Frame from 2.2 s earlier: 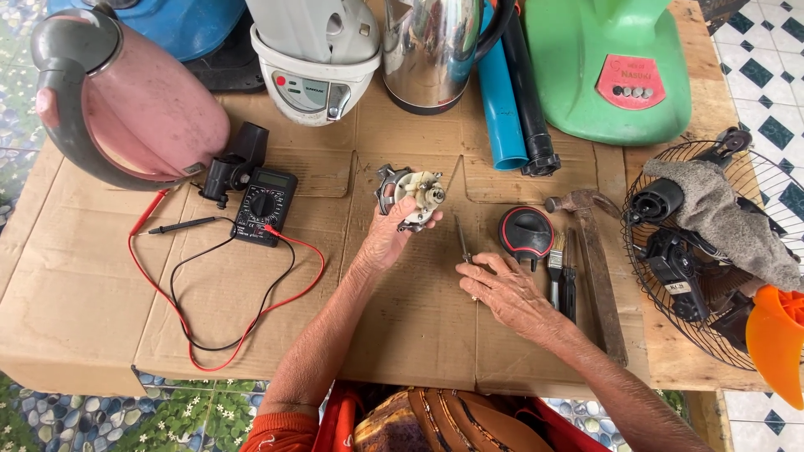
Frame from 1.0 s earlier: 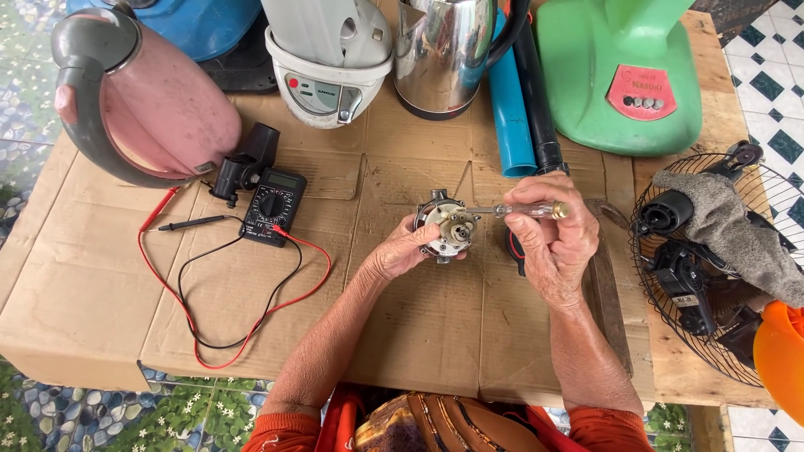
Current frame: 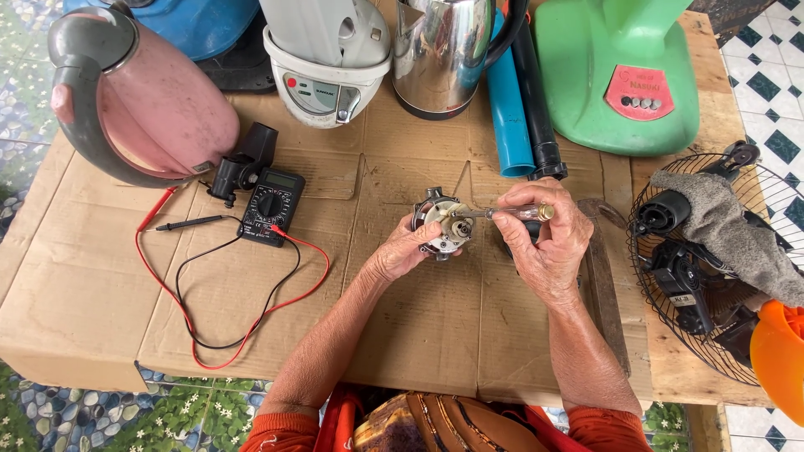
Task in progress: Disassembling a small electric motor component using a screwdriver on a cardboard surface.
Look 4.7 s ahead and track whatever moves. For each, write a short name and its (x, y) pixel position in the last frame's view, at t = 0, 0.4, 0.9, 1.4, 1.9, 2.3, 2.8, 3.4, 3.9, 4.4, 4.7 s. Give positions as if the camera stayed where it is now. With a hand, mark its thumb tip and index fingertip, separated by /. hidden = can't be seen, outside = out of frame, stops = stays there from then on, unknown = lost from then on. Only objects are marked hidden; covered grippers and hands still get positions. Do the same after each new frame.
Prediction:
small electric motor with cream plastic gearbox: (442, 225) (442, 223) (442, 221) (430, 210) (421, 203) (420, 201) (416, 197) (412, 193) (406, 189) (414, 194) (417, 196)
clear-handled screwdriver: (509, 212) (509, 208) (497, 212) (486, 211) (479, 213) (480, 211) (482, 205) (481, 199) (477, 203) (483, 204) (483, 209)
left hand: (443, 223)/(450, 204) (445, 223)/(449, 205) (451, 225)/(448, 206) (438, 213)/(435, 194) (433, 209)/(426, 186) (432, 209)/(422, 186) (433, 206)/(416, 179) (431, 204)/(408, 176) (426, 204)/(402, 171) (435, 211)/(409, 175) (436, 214)/(412, 177)
right hand: (496, 209)/(513, 201) (498, 206)/(521, 194) (489, 215)/(504, 194) (490, 219)/(503, 214) (491, 221)/(489, 211) (491, 222)/(493, 208) (491, 217)/(501, 202) (490, 209)/(504, 196) (495, 215)/(498, 202) (494, 213)/(503, 201) (501, 220)/(501, 207)

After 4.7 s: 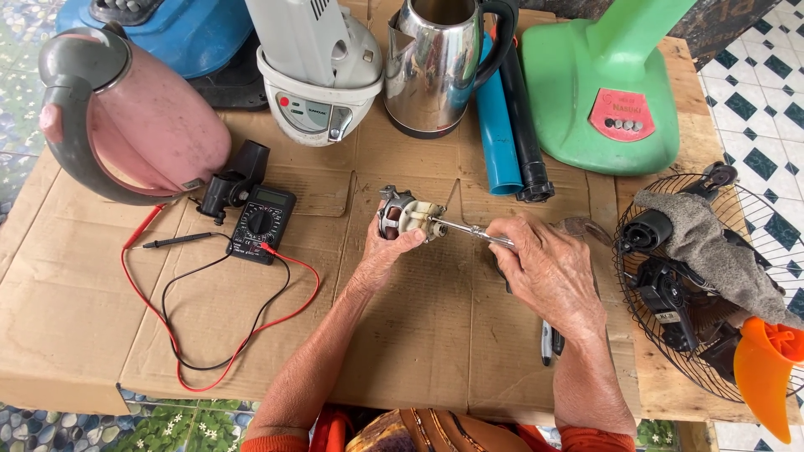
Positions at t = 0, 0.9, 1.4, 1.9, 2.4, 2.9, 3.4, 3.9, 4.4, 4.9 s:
right hand: (492, 243)/(492, 231) (487, 240)/(495, 225) (488, 231)/(493, 222) (482, 237)/(491, 220) (481, 232)/(493, 224) (484, 243)/(489, 229) (484, 235)/(495, 227) (487, 245)/(489, 229) (479, 233)/(487, 225) (479, 241)/(490, 230)

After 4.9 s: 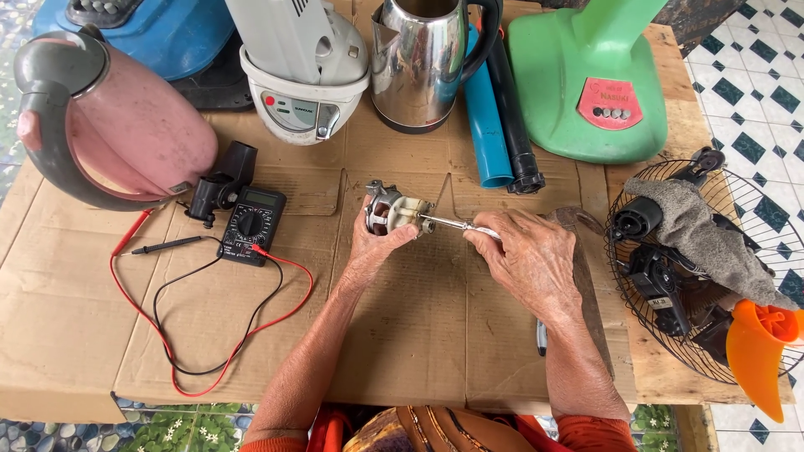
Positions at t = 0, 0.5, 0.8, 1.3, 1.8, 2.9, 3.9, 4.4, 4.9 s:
small electric motor with cream plastic gearbox: (398, 211) (401, 215) (402, 215) (405, 216) (406, 218) (412, 222) stops
clear-handled screwdriver: (462, 226) (464, 226) (464, 225) (466, 226) (464, 229) (465, 241) (481, 236) (472, 244) (481, 243)
left hand: (423, 230)/(399, 197) (423, 226)/(406, 202) (425, 225)/(409, 201) (428, 234)/(410, 202) (428, 238)/(412, 206) (435, 245)/(417, 212) (444, 244)/(418, 208) (449, 252)/(431, 217) (448, 249)/(424, 209)
right hand: (470, 234)/(479, 223) (476, 227)/(478, 224) (472, 229)/(477, 220) (477, 227)/(481, 223) (481, 230)/(482, 226) (483, 261)/(489, 240) (501, 240)/(505, 233) (493, 260)/(487, 238) (495, 253)/(508, 250)

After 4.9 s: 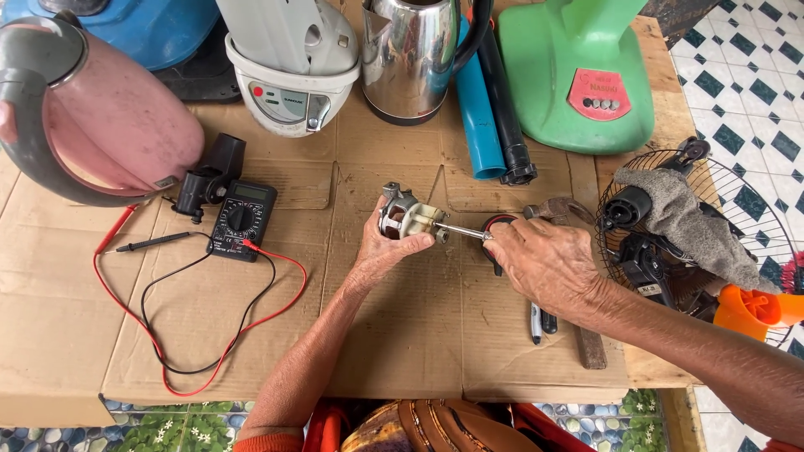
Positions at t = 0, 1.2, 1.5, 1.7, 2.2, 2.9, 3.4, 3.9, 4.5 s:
left hand: (441, 241)/(417, 202) (437, 240)/(412, 201) (436, 241)/(406, 193) (437, 237)/(407, 195) (421, 215)/(413, 197) (428, 234)/(407, 200) (424, 227)/(414, 202) (433, 227)/(411, 201) (423, 228)/(402, 191)
right hand: (489, 243)/(501, 240) (490, 236)/(494, 235) (491, 234)/(487, 250) (493, 247)/(491, 236) (489, 251)/(480, 224) (492, 235)/(488, 253) (495, 244)/(494, 232) (490, 251)/(498, 236) (480, 227)/(484, 256)

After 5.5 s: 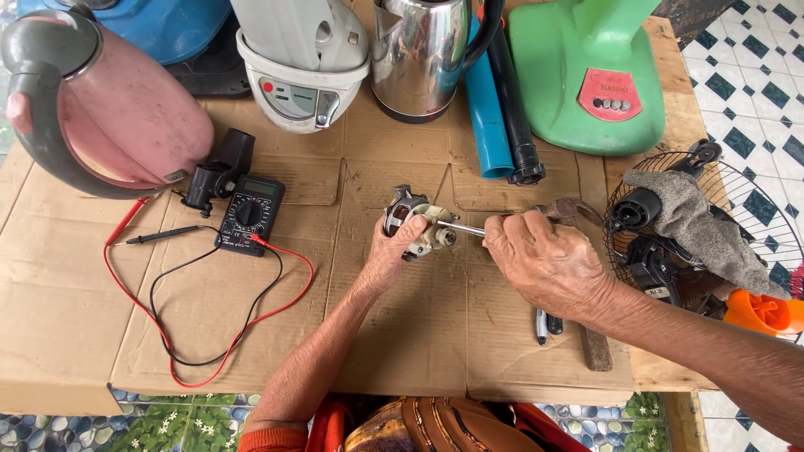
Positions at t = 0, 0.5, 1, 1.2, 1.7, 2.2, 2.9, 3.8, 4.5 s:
small electric motor with cream plastic gearbox: (417, 222) (420, 221) (423, 222) (423, 221) (426, 225) (423, 228) (426, 231) (431, 236) (417, 220)
clear-handled screwdriver: (474, 230) (486, 239) (488, 240) (487, 238) (491, 231) (485, 229) (478, 248) (479, 252) (492, 237)
left hand: (435, 212)/(426, 203) (438, 233)/(418, 209) (444, 234)/(425, 211) (440, 230)/(424, 211) (437, 239)/(431, 207) (444, 232)/(432, 207) (439, 228)/(441, 219) (437, 221)/(442, 224) (434, 225)/(413, 205)
right hand: (496, 243)/(502, 227) (499, 237)/(525, 260) (506, 242)/(521, 256) (508, 247)/(517, 252) (522, 249)/(517, 235) (519, 251)/(498, 222) (511, 263)/(492, 245) (505, 283)/(501, 256) (498, 245)/(501, 248)

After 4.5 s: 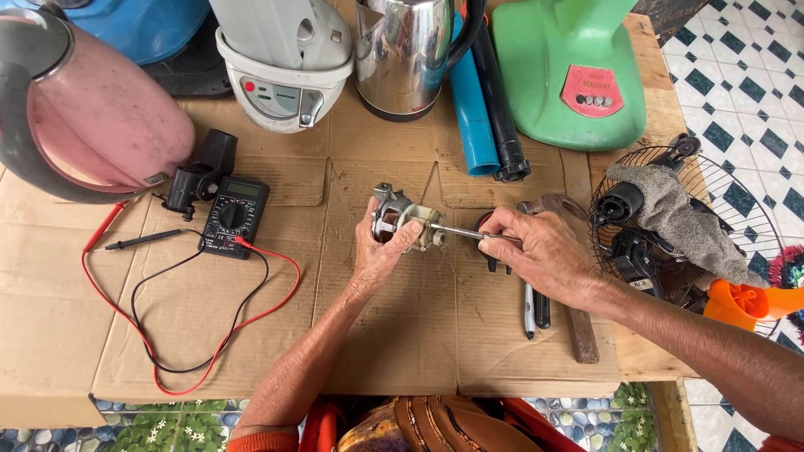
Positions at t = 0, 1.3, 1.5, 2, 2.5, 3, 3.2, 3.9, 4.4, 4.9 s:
clear-handled screwdriver: (479, 235) (480, 227) (488, 224) (475, 226) (477, 228) (478, 231) (484, 233) (484, 226) (497, 229) (504, 232)
left hand: (421, 223)/(401, 204) (402, 211)/(390, 192) (394, 207)/(396, 200) (400, 208)/(407, 205) (404, 209)/(410, 207) (421, 215)/(415, 208) (417, 217)/(415, 209) (411, 218)/(404, 199) (424, 233)/(404, 204) (419, 228)/(402, 201)
right hand: (485, 242)/(488, 245) (497, 234)/(491, 231) (507, 231)/(500, 216) (505, 236)/(480, 214) (514, 245)/(482, 221) (510, 250)/(498, 234) (506, 242)/(508, 236) (510, 241)/(507, 234) (506, 232)/(509, 233) (508, 245)/(504, 224)

